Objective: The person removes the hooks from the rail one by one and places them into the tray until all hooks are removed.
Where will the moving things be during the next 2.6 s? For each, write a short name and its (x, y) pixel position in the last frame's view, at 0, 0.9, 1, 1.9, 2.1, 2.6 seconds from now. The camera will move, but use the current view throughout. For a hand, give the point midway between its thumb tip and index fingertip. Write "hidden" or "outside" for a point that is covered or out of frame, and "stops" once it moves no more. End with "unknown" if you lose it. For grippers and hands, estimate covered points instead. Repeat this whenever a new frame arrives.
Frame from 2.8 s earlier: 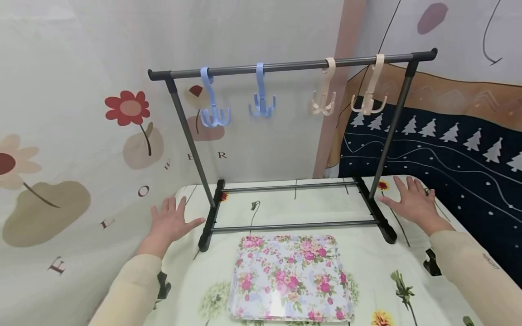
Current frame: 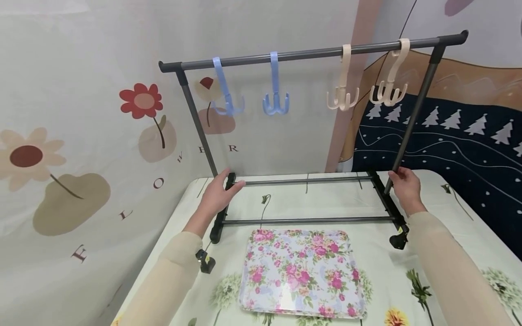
left hand: (228, 175) (223, 148) (221, 143) (207, 94) (207, 88) (212, 81)

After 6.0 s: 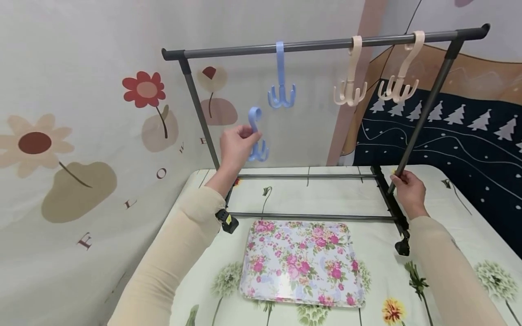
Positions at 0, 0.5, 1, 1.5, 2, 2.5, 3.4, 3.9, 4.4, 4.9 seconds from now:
blue plastic multi-prong hook: (257, 137) (278, 161) (291, 180) (304, 193) (318, 207) (324, 216) (324, 228) stops
left hand: (252, 132) (274, 157) (287, 176) (301, 190) (315, 204) (321, 215) (320, 226) (310, 220) (291, 186) (268, 151)

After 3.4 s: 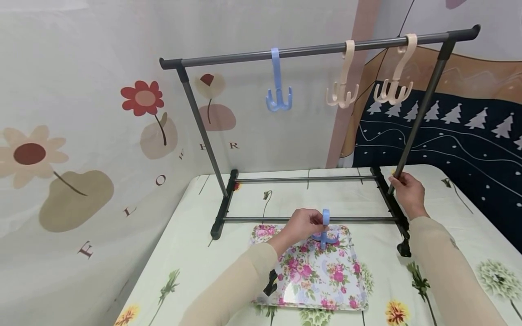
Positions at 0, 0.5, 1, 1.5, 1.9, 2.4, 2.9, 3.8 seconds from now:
left hand: (320, 228) (310, 223) (290, 189) (266, 155) (257, 131) (257, 104) (264, 81) (271, 78)

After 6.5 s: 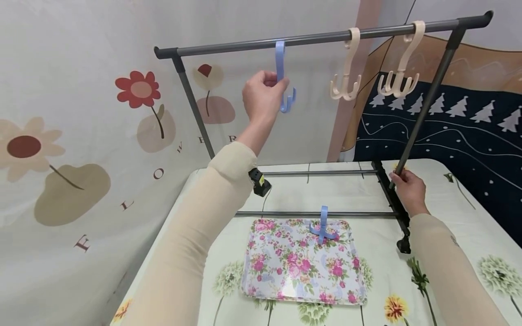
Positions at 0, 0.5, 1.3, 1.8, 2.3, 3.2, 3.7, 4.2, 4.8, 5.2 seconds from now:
blue plastic multi-prong hook: (281, 79) (281, 107) (278, 145) (279, 167) (281, 188) (285, 215) (286, 220) stops
left hand: (276, 78) (277, 107) (275, 146) (275, 168) (278, 188) (280, 215) (281, 220) (280, 221) (260, 204) (240, 185)

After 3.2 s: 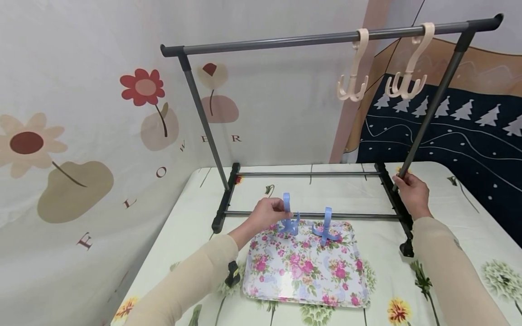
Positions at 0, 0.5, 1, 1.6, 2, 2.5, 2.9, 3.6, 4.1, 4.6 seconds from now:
left hand: (284, 216) (284, 221) (283, 222) (263, 204) (244, 185) (215, 161) (204, 154) (209, 150) stops
right hand: (391, 175) (391, 176) (391, 177) (390, 177) (390, 177) (391, 177) (392, 179) (395, 175) (396, 156) (403, 136)

